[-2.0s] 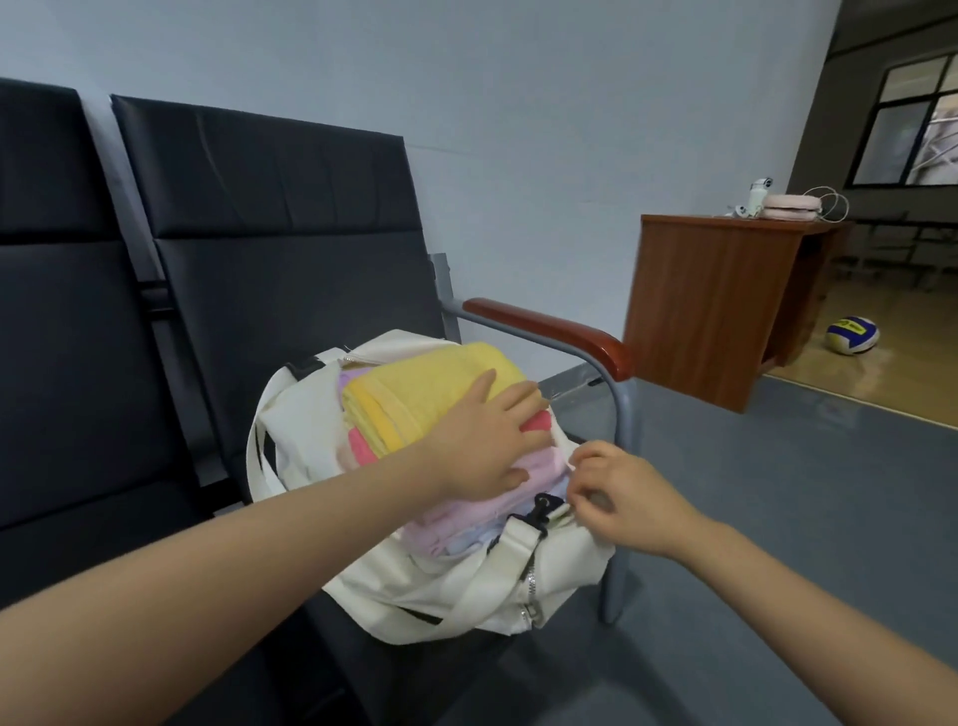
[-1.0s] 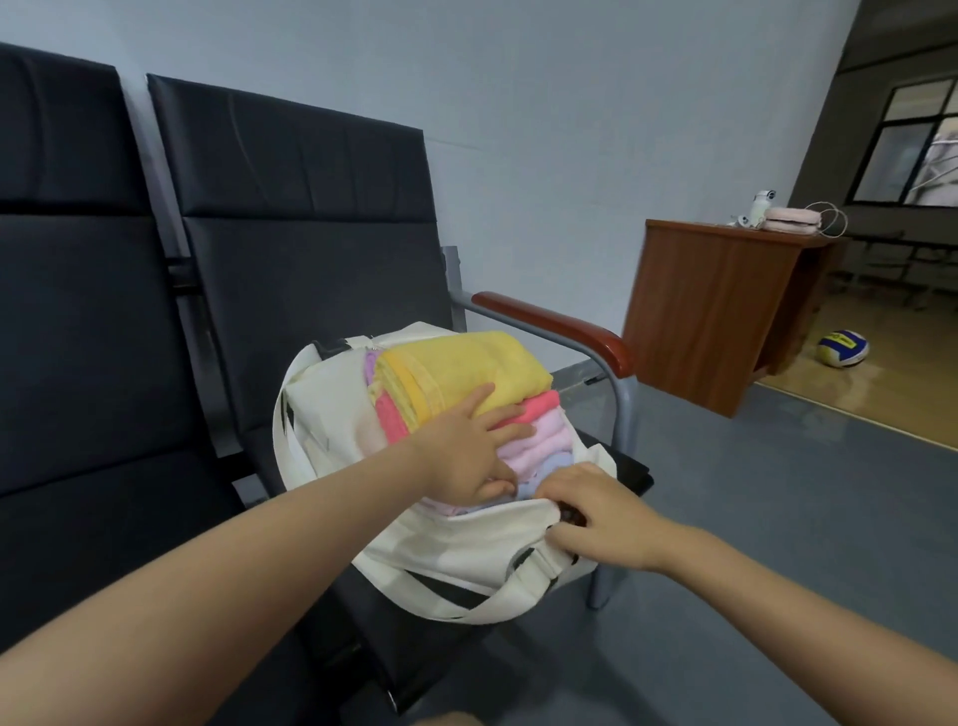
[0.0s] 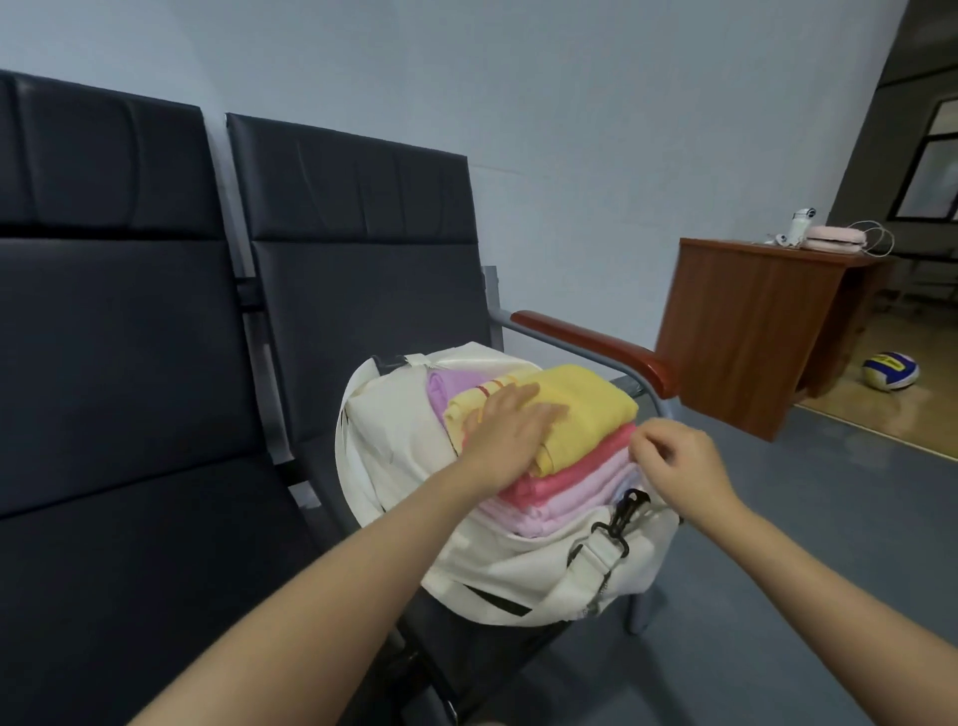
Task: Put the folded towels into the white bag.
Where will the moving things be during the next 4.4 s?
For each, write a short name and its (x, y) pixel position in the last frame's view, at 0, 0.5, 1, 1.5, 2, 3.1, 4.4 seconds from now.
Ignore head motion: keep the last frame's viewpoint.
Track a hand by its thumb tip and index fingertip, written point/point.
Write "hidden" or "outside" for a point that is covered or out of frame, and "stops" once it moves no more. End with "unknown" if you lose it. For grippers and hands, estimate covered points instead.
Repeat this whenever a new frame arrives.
white duffel bag: (501, 524) (487, 527) (491, 524) (494, 492) (499, 495) (504, 474) (493, 476)
stack of folded yellow and pink towels: (548, 443) (528, 445) (537, 443) (555, 407) (578, 419) (535, 402) (535, 402)
left hand: (552, 407)/(570, 408) (465, 481)/(465, 494) (471, 487)/(442, 497) (455, 400)/(428, 421) (580, 382)/(590, 355) (514, 350)/(525, 360) (424, 373)/(411, 388)
right hand: (634, 440)/(640, 466) (493, 441)/(490, 415) (473, 418)/(474, 383) (474, 395)/(462, 409) (623, 431)/(606, 447) (608, 373)/(609, 347) (524, 399)/(525, 361)

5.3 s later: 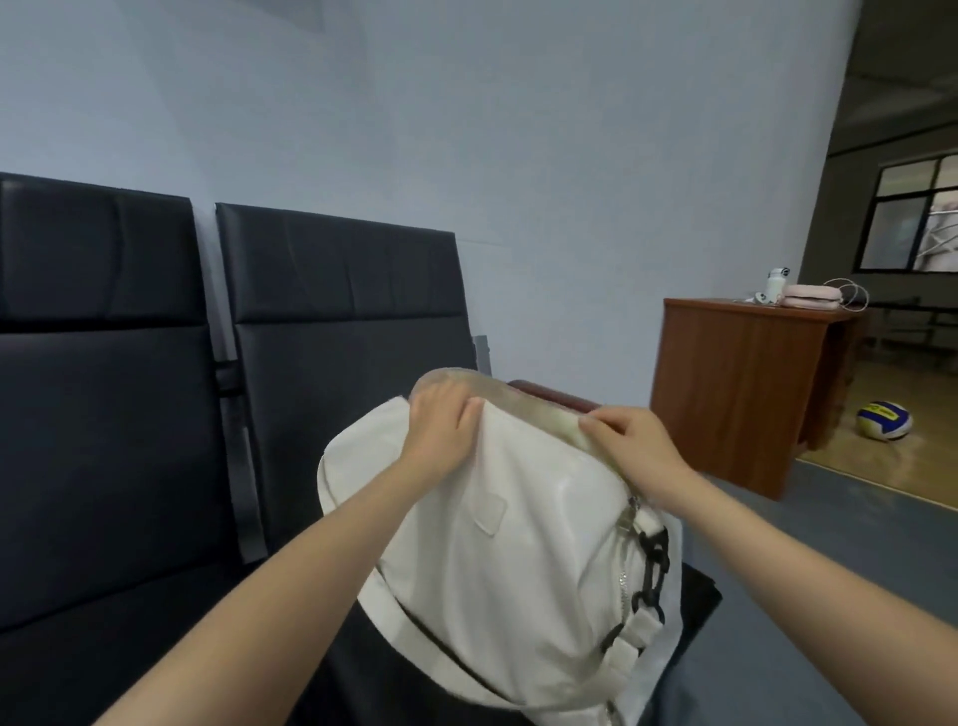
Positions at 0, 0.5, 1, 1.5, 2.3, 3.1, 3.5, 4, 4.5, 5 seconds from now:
white duffel bag: (506, 539) (497, 568) (497, 575) (497, 577) (492, 575) (489, 578) (486, 572) (487, 577) stops
left hand: (467, 392)/(468, 411) (469, 426)/(474, 424) (413, 439)/(418, 419) (439, 424)/(441, 411) (635, 590)/(633, 561) (630, 623)/(630, 606) (630, 578)/(624, 573) (638, 640)/(616, 610) (624, 590)/(614, 565) (604, 554)/(592, 569)
right hand: (581, 424)/(582, 450) (566, 485)/(564, 501) (527, 481)/(542, 497) (529, 503)/(531, 516) (652, 611)/(665, 600) (672, 635)/(649, 624) (661, 617)/(652, 619) (653, 603)/(656, 620) (664, 592)/(645, 592) (660, 594)/(658, 606)

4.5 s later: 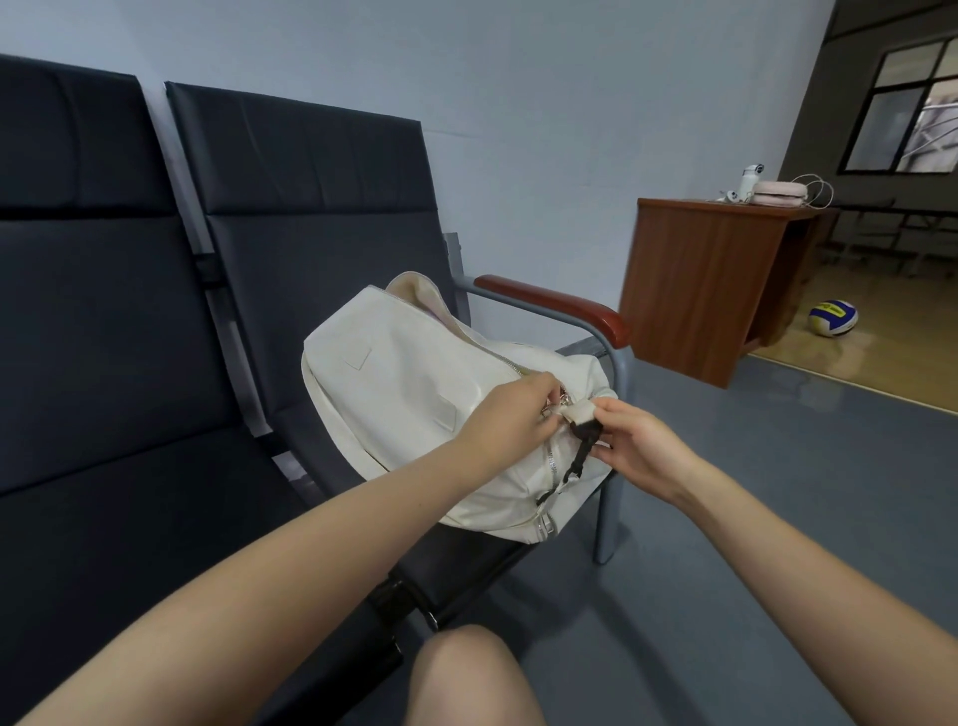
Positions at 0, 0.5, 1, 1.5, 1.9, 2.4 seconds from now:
white duffel bag: (454, 412) (455, 409) (468, 414) (468, 424) (473, 429) (476, 427)
left hand: (558, 410)/(552, 396) (543, 386)/(535, 399) (425, 309)/(430, 324) (383, 290)/(380, 304) (357, 297)/(356, 307) (332, 312)/(331, 331)
right hand: (588, 411)/(572, 410) (585, 413)/(580, 417) (504, 336)/(520, 333) (447, 332)/(443, 342) (454, 334)/(443, 345) (453, 337)/(441, 340)

